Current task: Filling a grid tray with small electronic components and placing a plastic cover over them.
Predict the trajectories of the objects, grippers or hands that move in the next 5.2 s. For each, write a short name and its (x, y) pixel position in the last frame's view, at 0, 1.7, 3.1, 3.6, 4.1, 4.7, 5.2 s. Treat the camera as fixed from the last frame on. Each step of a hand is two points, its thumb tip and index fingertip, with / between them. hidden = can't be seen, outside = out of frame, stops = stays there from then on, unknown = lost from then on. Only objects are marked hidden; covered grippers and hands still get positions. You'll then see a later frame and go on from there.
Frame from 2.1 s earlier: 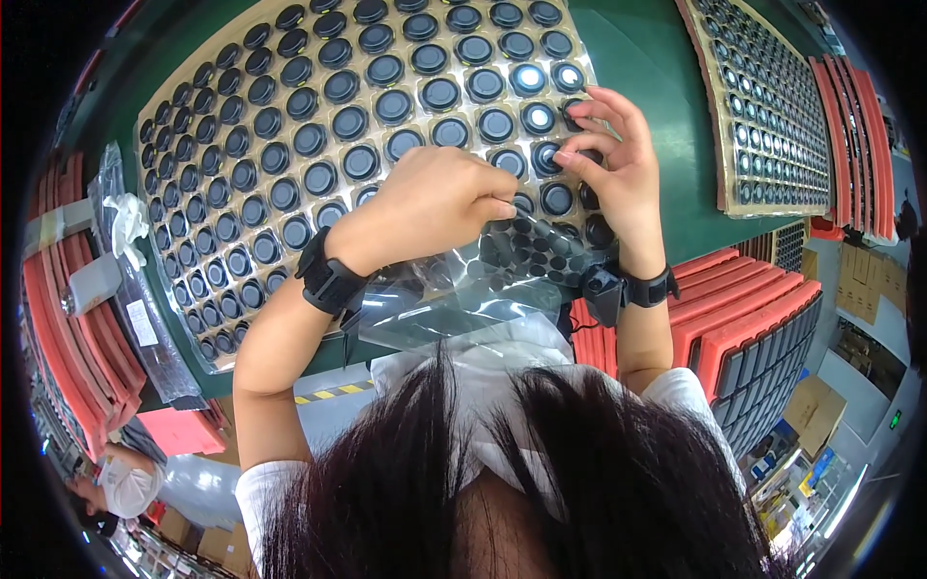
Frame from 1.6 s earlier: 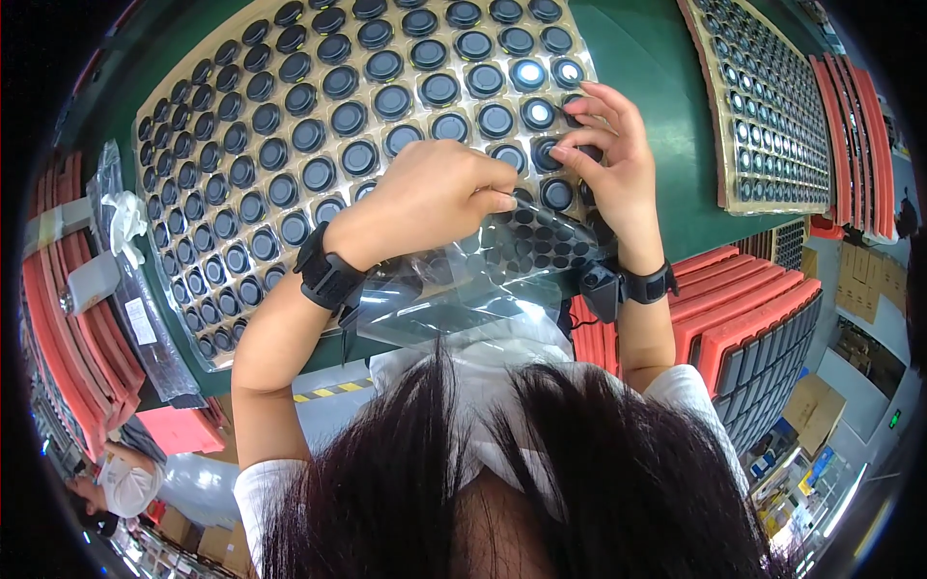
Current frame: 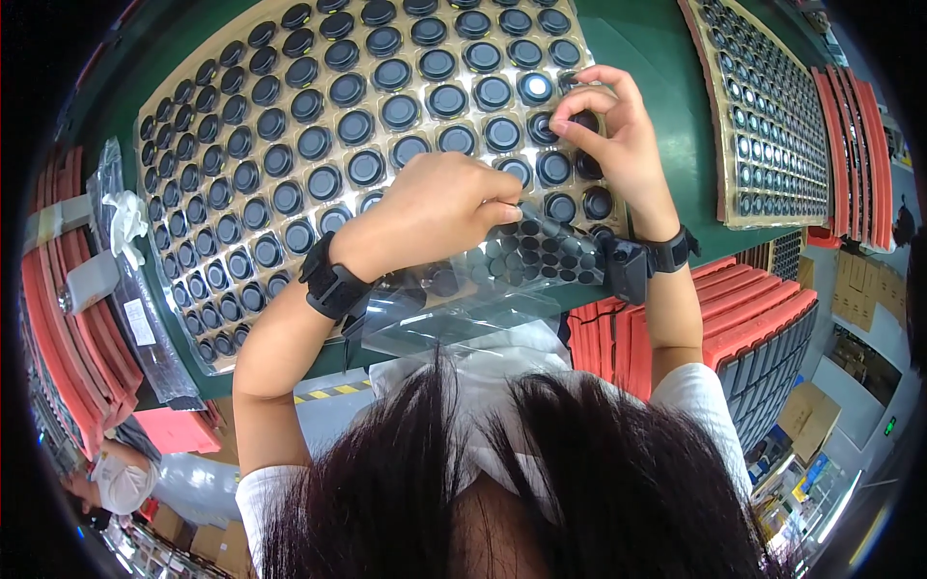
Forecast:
small black round sticker: hidden hidden (527, 192) (561, 157) (577, 89) stops
right hand: (557, 125)/(574, 76) (547, 86)/(547, 77) (538, 198)/(535, 178) (560, 157)/(558, 150) (591, 88)/(585, 83) (584, 89)/(581, 82) (583, 76)/(595, 41)

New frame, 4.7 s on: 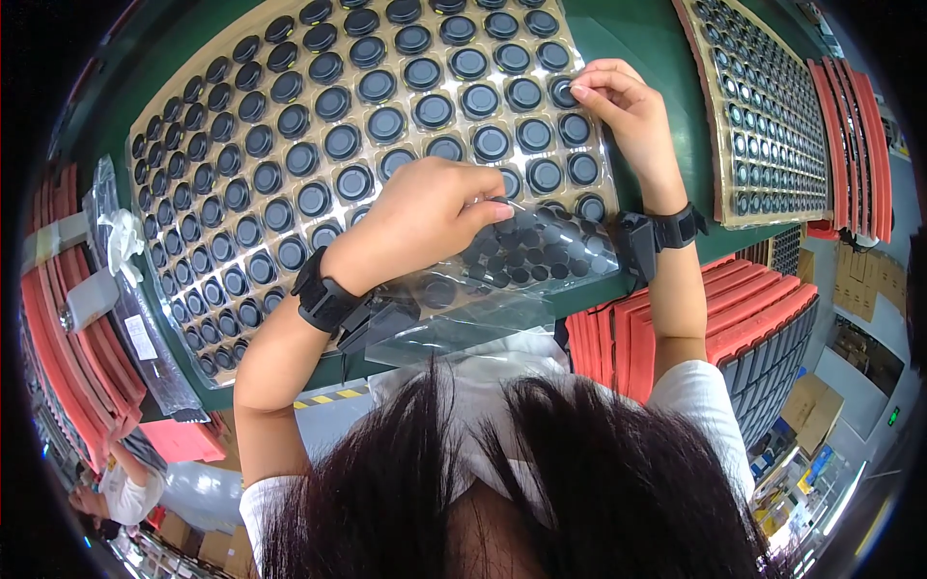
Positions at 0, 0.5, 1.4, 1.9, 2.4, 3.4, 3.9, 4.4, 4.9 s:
clear plastic sheet of black round stickers: (498, 269) (498, 271) (268, 58) (264, 58) (260, 65) (270, 78) (268, 73) stops
left hand: (503, 212)/(489, 200) (504, 213)/(487, 199) (234, 67)/(252, 45) (229, 86)/(243, 66) (226, 89)/(233, 76) (226, 92)/(258, 70) (231, 92)/(258, 69) stops
right hand: (575, 91)/(572, 85) (574, 78)/(585, 42) (562, 256)/(572, 233) (557, 261)/(567, 233) (557, 264)/(562, 238) (566, 261)/(576, 259) stops

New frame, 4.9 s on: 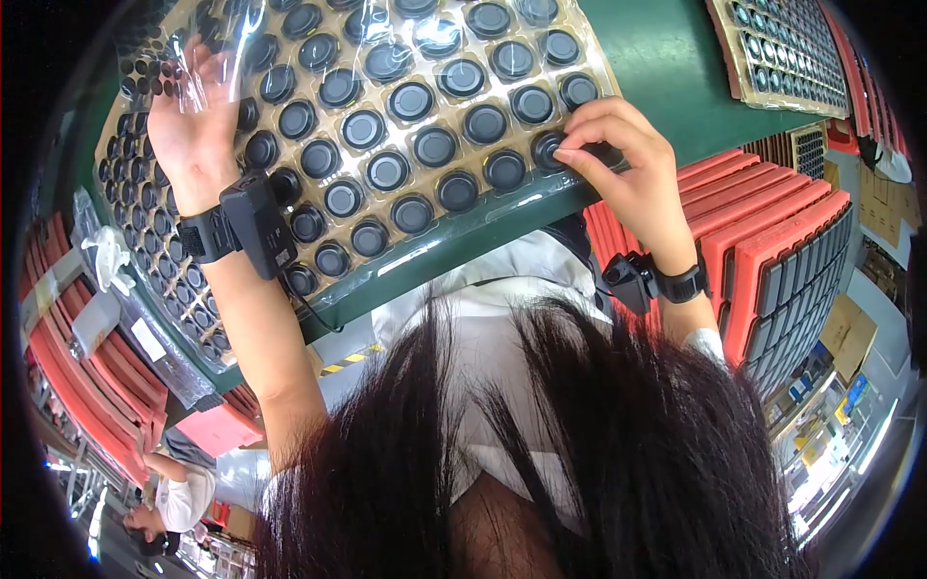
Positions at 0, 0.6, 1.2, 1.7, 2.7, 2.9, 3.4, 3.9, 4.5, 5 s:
clear plastic sheet of black round stickers: (200, 55) (214, 43) outside outside outside stops
grid tray of black round components on cardboard: (298, 80) (298, 80) (298, 80) (298, 80) (297, 97) stops
left hand: (168, 74)/(193, 46) (169, 72)/(187, 51) (405, 6)/outside (175, 224)/(159, 202) (204, 321)/(190, 320) (197, 324)/(188, 322) (199, 324)/(191, 317) (173, 324)/(176, 309) (180, 303)/(184, 291) (174, 301)/(192, 281)
right hand: (565, 154)/(573, 144) (626, 112)/(628, 73) (604, 35)/outside outside/(751, 1) (583, 74)/outside (593, 37)/outside (610, 14)/outside (648, 22)/(613, 2) (616, 47)/(601, 24) (678, 97)/(616, 58)

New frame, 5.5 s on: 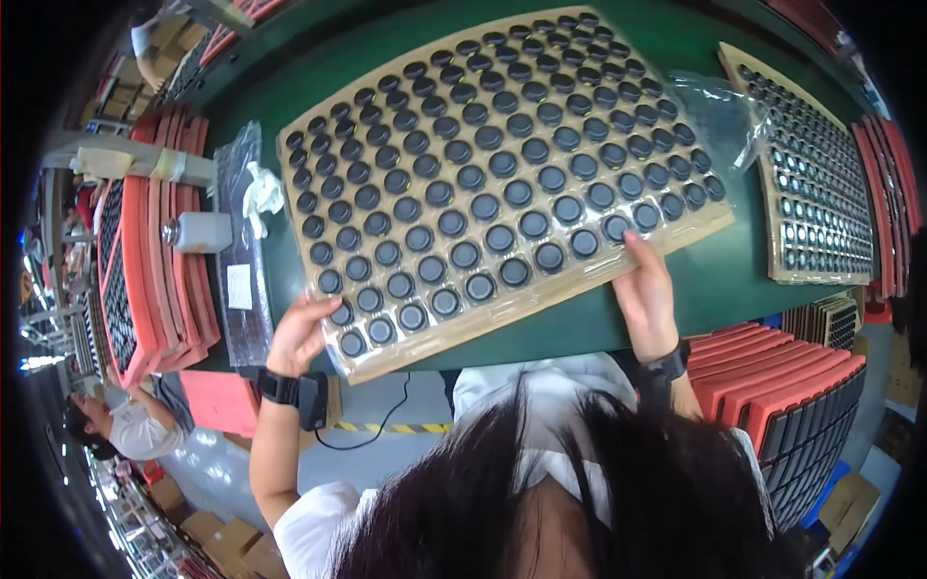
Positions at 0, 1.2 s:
grid tray of black round components on cardboard: (481, 166) (463, 197)
left hand: (338, 302)/(343, 276) (430, 445)/(350, 413)
right hand: (632, 236)/(625, 216) (581, 109)/(564, 103)

